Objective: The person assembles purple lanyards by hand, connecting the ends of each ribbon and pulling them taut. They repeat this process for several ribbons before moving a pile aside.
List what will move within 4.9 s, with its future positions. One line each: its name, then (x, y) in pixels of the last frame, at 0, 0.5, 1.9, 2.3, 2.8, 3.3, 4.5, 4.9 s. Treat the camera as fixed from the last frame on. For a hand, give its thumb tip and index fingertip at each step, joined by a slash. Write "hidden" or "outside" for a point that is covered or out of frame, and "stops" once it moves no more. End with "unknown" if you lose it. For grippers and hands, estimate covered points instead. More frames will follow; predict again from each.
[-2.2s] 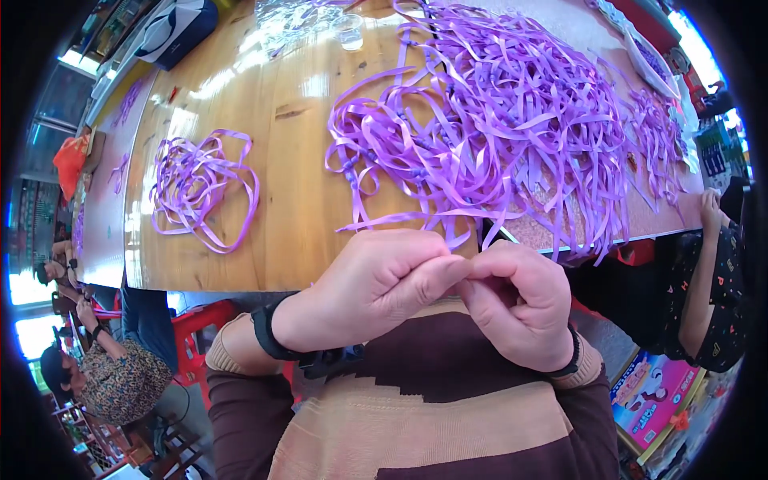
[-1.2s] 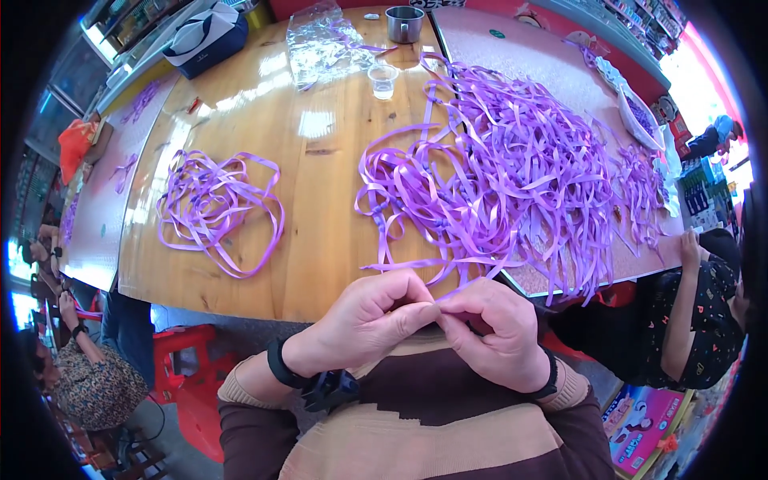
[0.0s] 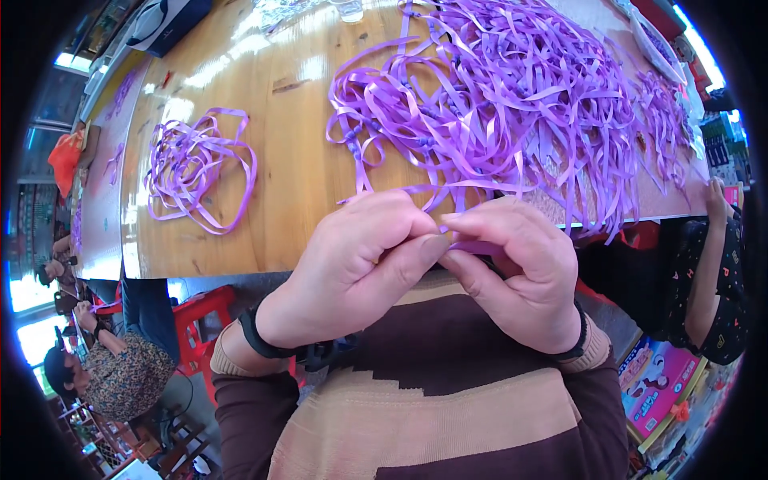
purple ribbon lanyard with clasp: (470, 247) (457, 254) (462, 254) (472, 257) (467, 263) (458, 270) (358, 254) (421, 229)
left hand: (430, 246)/(426, 243) (434, 270)/(439, 258) (452, 268)/(450, 248) (459, 255)/(468, 241) (452, 265)/(459, 255) (412, 266)/(423, 254) (206, 265)/(226, 264) (224, 195)/(209, 178)
right hand: (450, 254)/(453, 228) (465, 261)/(465, 240) (474, 259)/(480, 241) (482, 254)/(493, 245) (478, 260)/(488, 252) (476, 281)/(480, 271) (492, 281)/(487, 258) (511, 248)/(495, 220)

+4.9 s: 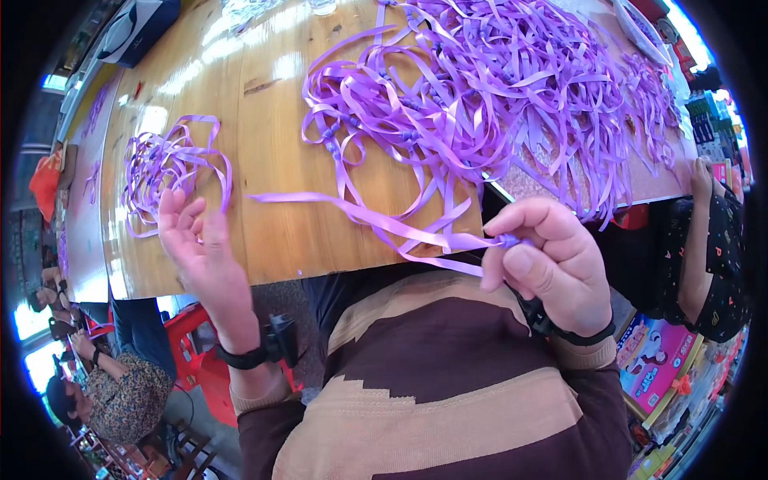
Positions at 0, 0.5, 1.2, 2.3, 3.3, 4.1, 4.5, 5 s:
purple ribbon lanyard with clasp: (414, 234) (328, 215) (319, 244) (471, 277) (420, 225) (477, 215) (423, 231) (387, 289)
left hand: (201, 209)/(184, 191) (442, 302)/(464, 280) (123, 303)/(120, 294) (429, 319)/(446, 232) (219, 285)/(226, 284) (135, 291)/(146, 282) (115, 295)/(127, 295) (240, 268)/(225, 235)
right hand: (513, 251)/(493, 220) (472, 297)/(462, 258) (679, 160)/(670, 144) (474, 294)/(469, 269) (698, 152)/(692, 140) (707, 169)/(699, 132) (687, 171)/(681, 142) (654, 186)/(645, 156)

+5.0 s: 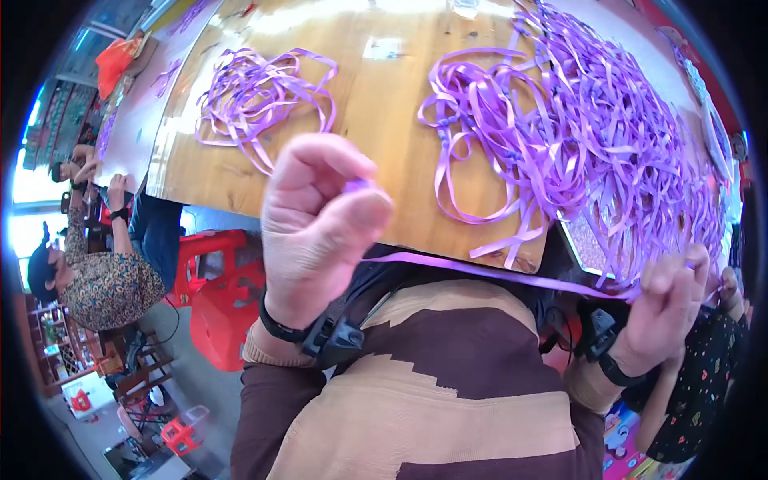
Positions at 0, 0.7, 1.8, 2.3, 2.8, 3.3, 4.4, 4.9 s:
purple ribbon lanyard with clasp: (474, 270) (484, 260) (486, 287) (476, 274) (483, 274) (475, 276) (488, 269) (485, 268)
left hand: (368, 197)/(355, 163) (444, 251)/(471, 229) (471, 293)/(470, 279) (463, 275)/(467, 264) (464, 281)/(477, 260) (456, 284)/(457, 263) (478, 269)/(479, 262) (476, 269)/(477, 261)
right hand: (687, 269)/(687, 244) (529, 281)/(529, 252) (495, 294)/(505, 280) (495, 284)/(503, 267) (488, 287)/(476, 264) (496, 276)/(494, 274) (507, 277)/(505, 262) (499, 282)/(501, 267)

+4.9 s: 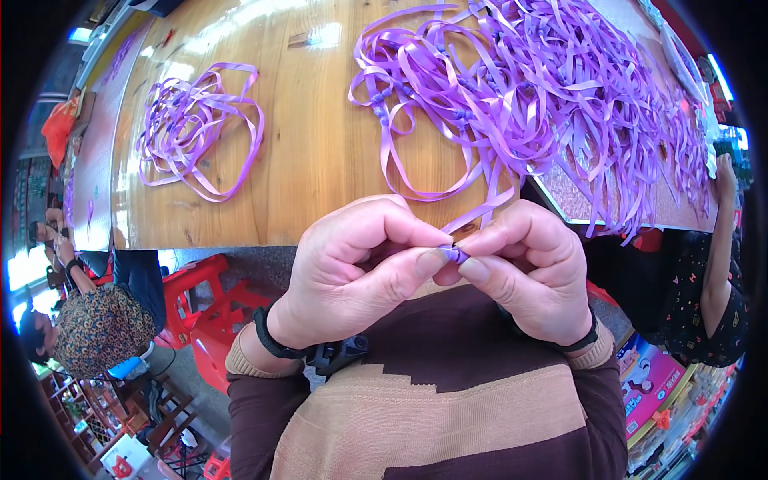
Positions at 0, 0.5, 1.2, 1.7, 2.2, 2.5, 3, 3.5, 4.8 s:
purple ribbon lanyard with clasp: (454, 254) (452, 259) (451, 248) (464, 251) (427, 273) (441, 275) (485, 276) (473, 270) (486, 264)
left hand: (442, 260)/(442, 248) (440, 267)/(440, 248) (443, 258)/(447, 247) (443, 258)/(449, 247) (421, 277)/(423, 264) (428, 270)/(447, 260) (465, 279)/(485, 261) (456, 271)/(479, 256) (488, 282)/(478, 244)
right hand: (474, 267)/(473, 249) (470, 272)/(471, 253) (465, 260)/(467, 248) (464, 263)/(464, 249) (426, 279)/(442, 275) (452, 279)/(440, 279) (524, 266)/(479, 284) (511, 258)/(477, 298) (521, 252)/(495, 286)

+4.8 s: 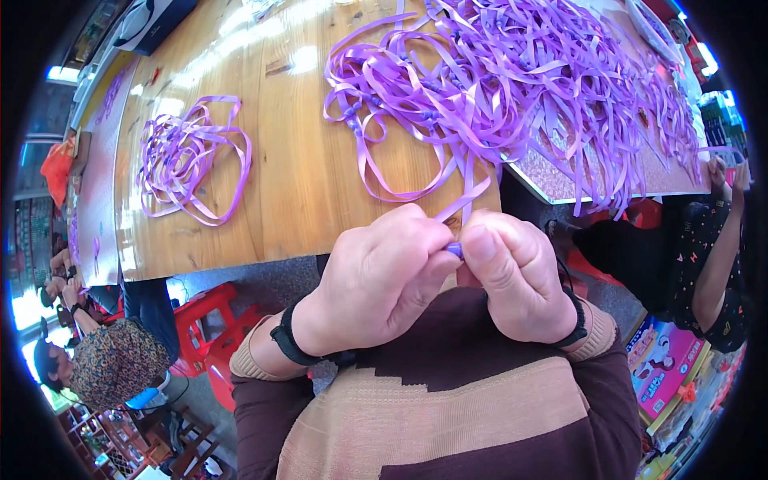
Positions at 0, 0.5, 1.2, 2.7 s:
purple ribbon lanyard with clasp: (454, 250) (446, 264) (325, 202) hidden
left hand: (456, 266)/(446, 233) (453, 287)/(441, 255) (277, 222)/(305, 181) (500, 10)/outside
right hand: (480, 231)/(471, 272) (463, 235)/(458, 292) (460, 218)/(423, 219) (543, 165)/(552, 162)

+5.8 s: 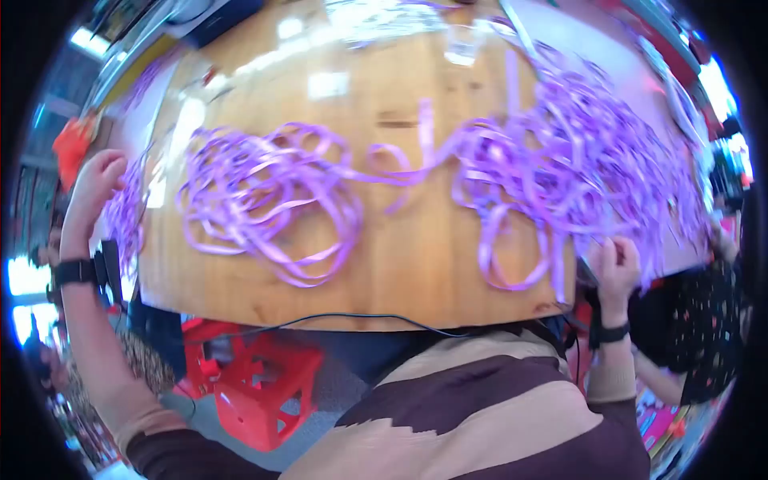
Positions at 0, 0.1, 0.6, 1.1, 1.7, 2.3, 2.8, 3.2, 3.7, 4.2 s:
purple ribbon lanyard: (396, 176) (396, 176) (396, 176) (396, 176) (396, 176) (396, 176) (403, 156) (400, 159) (420, 149) (462, 205)
left hand: (126, 156)/(128, 156) (237, 114)/(239, 105) (576, 157)/(559, 137) (456, 154)/(439, 131) (458, 192)/(453, 163) (277, 207)/(269, 201) (367, 171)/(366, 171) (377, 177)/(378, 154) (415, 187)/(410, 187) (360, 289)/(364, 274)
right hand: (615, 245)/(614, 250) (618, 252)/(620, 253) (614, 260)/(618, 261) (614, 268)/(617, 268) (529, 318)/(534, 293) (536, 306)/(539, 288) (481, 249)/(479, 214) (439, 178)/(435, 166) (450, 184)/(440, 162) (636, 240)/(614, 225)

